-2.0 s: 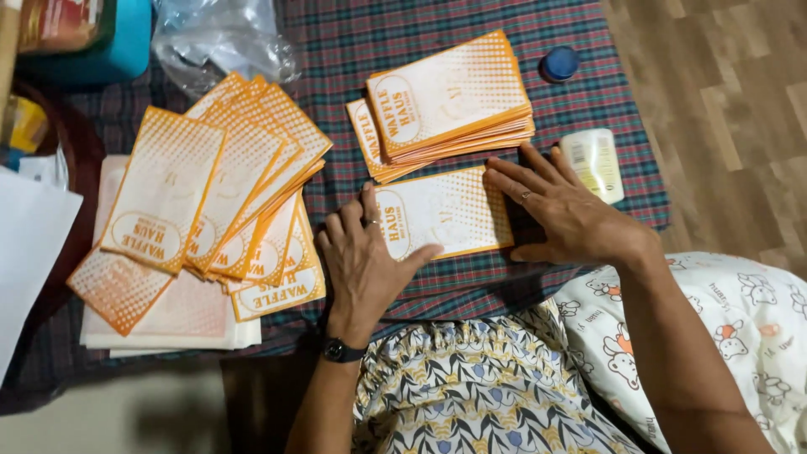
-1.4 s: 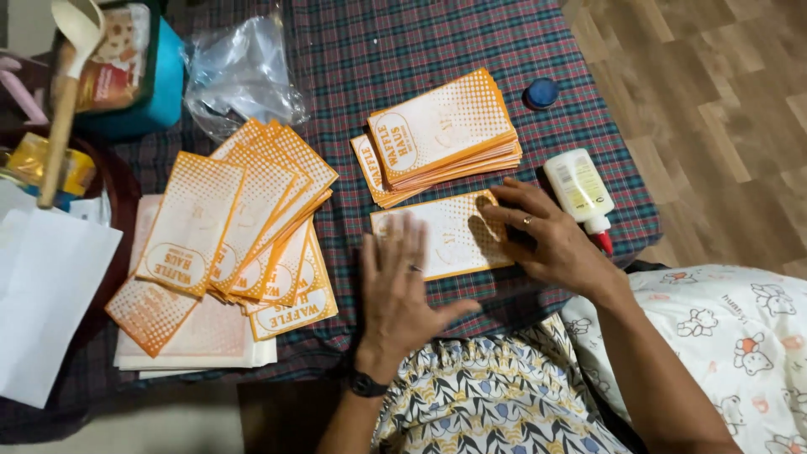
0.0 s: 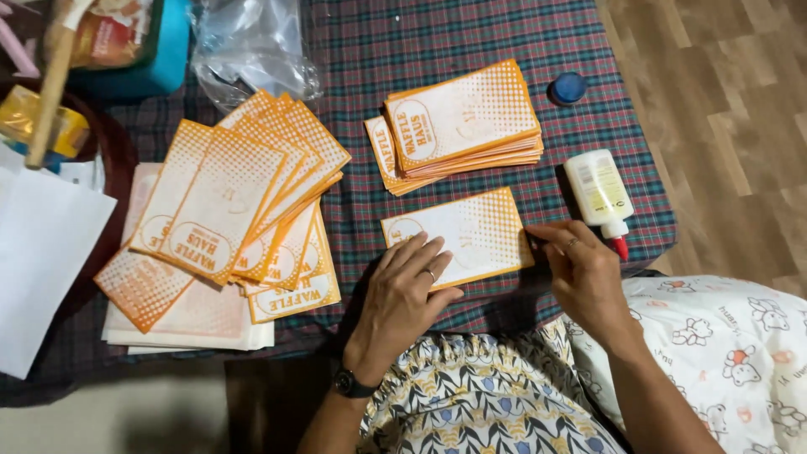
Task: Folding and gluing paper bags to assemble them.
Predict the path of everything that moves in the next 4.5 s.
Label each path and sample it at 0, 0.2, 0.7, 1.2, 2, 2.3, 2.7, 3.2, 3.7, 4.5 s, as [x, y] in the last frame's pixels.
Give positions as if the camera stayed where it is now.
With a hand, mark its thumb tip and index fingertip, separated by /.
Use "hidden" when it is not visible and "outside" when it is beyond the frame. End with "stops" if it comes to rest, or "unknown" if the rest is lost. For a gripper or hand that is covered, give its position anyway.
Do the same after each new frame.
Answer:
orange and white Waffle Haus paper bag: [458, 240] [455, 240] [455, 237] [451, 240] [476, 231] stops
left hand: [464, 295]/[448, 258] [455, 287]/[444, 262] [438, 271]/[438, 270] [433, 247]/[430, 234] [427, 269]/[425, 271] [432, 261]/[439, 256] [433, 256]/[434, 253] [435, 281]/[442, 246] [438, 292]/[443, 245] [438, 292]/[440, 247]
right hand: [544, 246]/[524, 230] [552, 243]/[531, 225] [559, 241]/[539, 225] [533, 250]/[491, 234] [503, 281]/[482, 268] [454, 310]/[439, 286] [456, 316]/[432, 293] [461, 316]/[434, 290] [462, 314]/[434, 290] [488, 302]/[461, 269]

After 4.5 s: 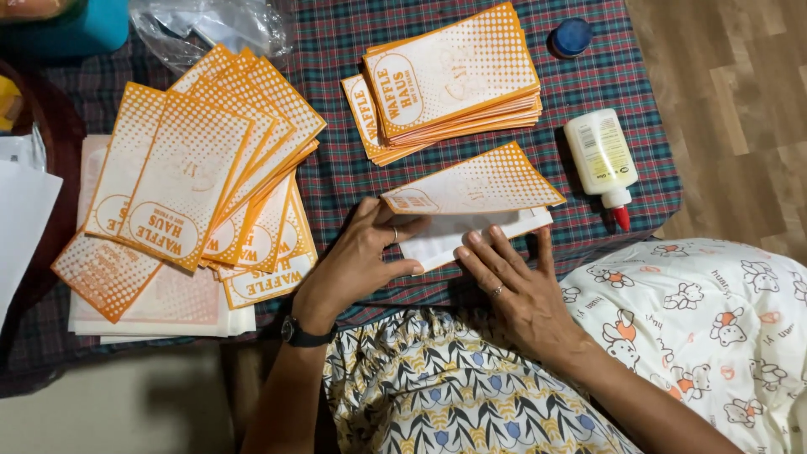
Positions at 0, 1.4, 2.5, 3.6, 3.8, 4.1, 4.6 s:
orange and white Waffle Haus paper bag: [472, 201] [474, 205] [476, 205] [439, 207] [435, 206] [433, 177] [430, 166]
white glue bottle with red nozzle: [601, 158] [601, 158] [601, 158] [601, 158] [601, 158] [601, 160] [573, 163]
left hand: [429, 274]/[431, 223] [425, 272]/[455, 261] [418, 256]/[437, 248] [485, 229]/[484, 192] [481, 220]/[460, 213] [494, 226]/[465, 156] [496, 258]/[468, 159]
right hand: [484, 283]/[455, 249] [568, 261]/[550, 222] [476, 277]/[409, 271] [498, 286]/[499, 245] [606, 179]/[621, 167] [592, 173]/[601, 145] [563, 178]/[600, 143]

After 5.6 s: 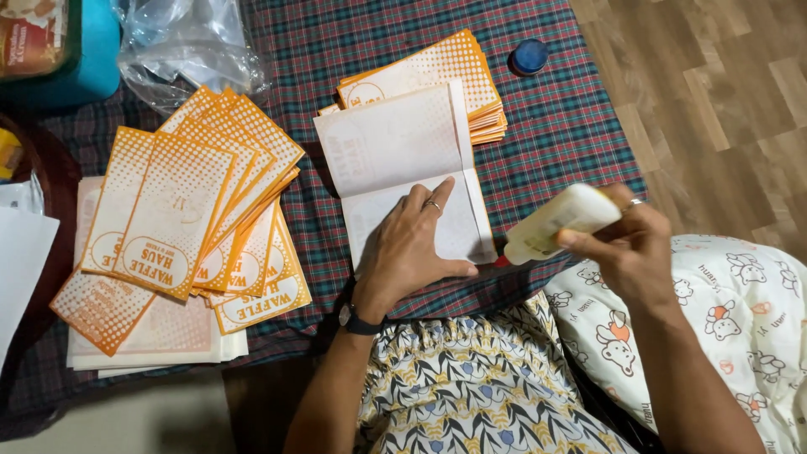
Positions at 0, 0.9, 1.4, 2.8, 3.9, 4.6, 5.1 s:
orange and white Waffle Haus paper bag: [407, 183] [406, 186] [406, 185] [412, 176] [429, 215] [419, 217] [420, 216]
white glue bottle with red nozzle: [559, 224] [475, 249] [401, 255] [569, 176] stops
left hand: [478, 275]/[450, 178] [433, 229]/[437, 189] [394, 175]/[430, 183] [412, 130]/[382, 84] [415, 274]/[408, 249] [392, 273]/[390, 260] [391, 270]/[388, 257]
right hand: [562, 242]/[576, 223] [468, 264]/[489, 235] [394, 279]/[407, 238] [575, 164]/[592, 135] [553, 203]/[556, 199] [490, 246]/[479, 244] [488, 249]/[478, 247]

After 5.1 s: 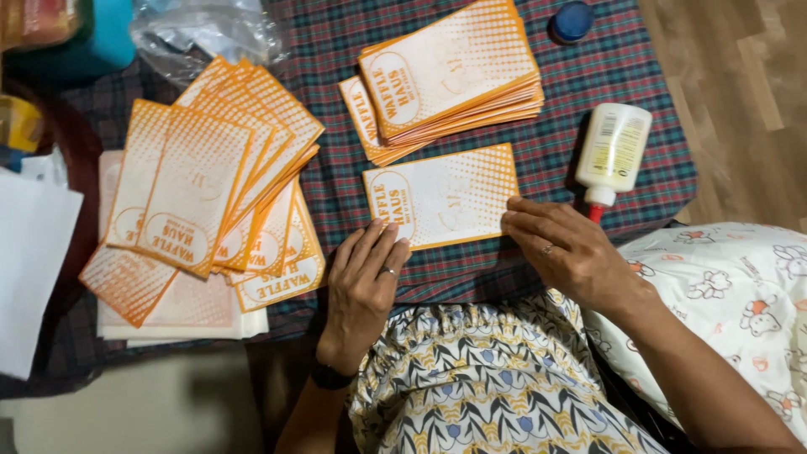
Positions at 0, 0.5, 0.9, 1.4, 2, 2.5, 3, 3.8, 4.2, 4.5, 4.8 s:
orange and white Waffle Haus paper bag: [443, 198] [441, 198] [440, 199] [442, 201] [438, 201] [443, 201] [441, 203] [201, 169] [205, 164] stops
orange and white Waffle Haus paper bag: [448, 66] [448, 66] [448, 66] [448, 66] [448, 66] [448, 66] [448, 66] [444, 210] stops
left hand: [410, 254]/[407, 240] [409, 254]/[407, 246] [385, 257]/[390, 249] [385, 260]/[389, 252] [498, 180]/[488, 146] [415, 203]/[365, 172] [498, 273]/[412, 177] [267, 188]/[206, 156] [455, 265]/[433, 213] [455, 265]/[430, 213] [470, 280]/[445, 256]
right hand: [514, 235]/[503, 233] [511, 227]/[500, 227] [510, 229]/[501, 228] [517, 232]/[501, 160] [518, 227]/[491, 160] [512, 231]/[494, 159] [501, 140]/[491, 109] [496, 240]/[482, 223] [554, 211]/[523, 190] [552, 215]/[523, 187] [534, 223]/[501, 214]

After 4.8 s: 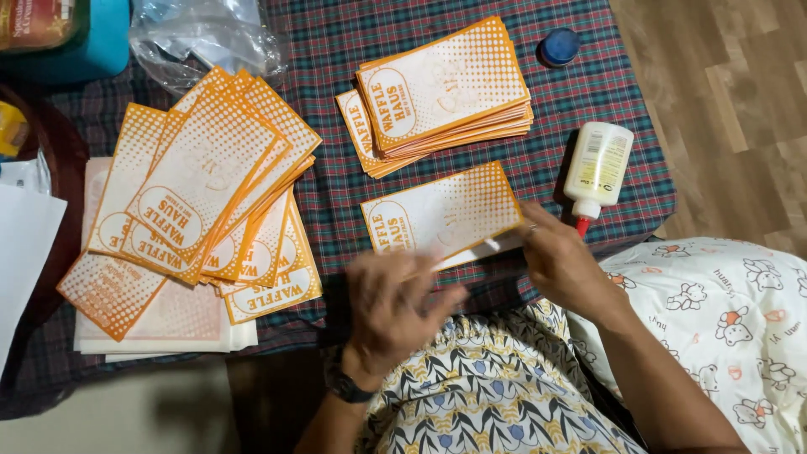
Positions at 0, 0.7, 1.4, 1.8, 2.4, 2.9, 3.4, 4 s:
orange and white Waffle Haus paper bag: [443, 218] [437, 216] [423, 184] stops
white glue bottle with red nozzle: [598, 169] [591, 172] [572, 166] [558, 142] [589, 216] [589, 215] [490, 249] [542, 181]
left hand: [464, 291]/[439, 266] [479, 221]/[463, 179] [506, 256]/[463, 171] [505, 271]/[460, 171] [503, 272]/[463, 169] [493, 249]/[464, 172] [452, 198]/[461, 183] [452, 196]/[459, 211]
right hand: [524, 235]/[492, 226] [582, 173]/[640, 114] [576, 181]/[603, 171] [556, 153]/[594, 128] [596, 230]/[611, 204] [593, 229]/[610, 209] [490, 260]/[513, 230] [563, 185]/[588, 160]

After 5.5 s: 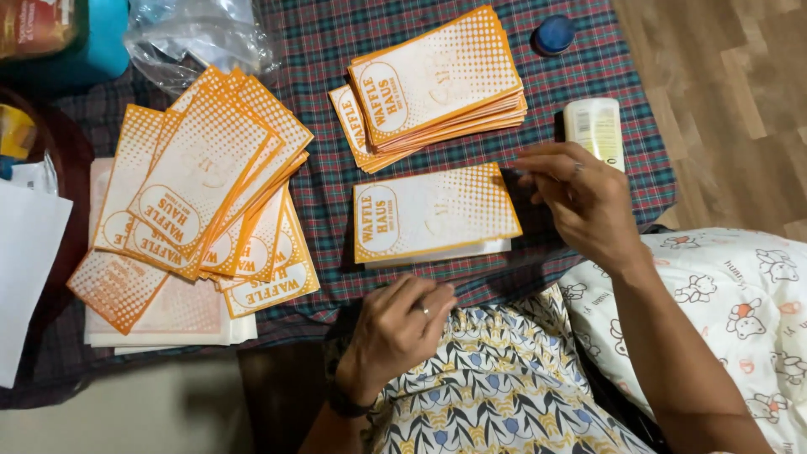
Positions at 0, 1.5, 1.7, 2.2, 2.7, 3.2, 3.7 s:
left hand: [456, 294]/[448, 296] [406, 267]/[404, 258] [406, 266]/[405, 258] [405, 256]/[388, 255] [470, 219]/[461, 172] [401, 217]/[351, 181] [485, 292]/[403, 183]
right hand: [541, 173]/[513, 166] [498, 252]/[489, 254] [495, 244]/[488, 245] [504, 249]/[483, 172] [500, 248]/[479, 174] [496, 255]/[481, 171] [490, 118]/[474, 94]

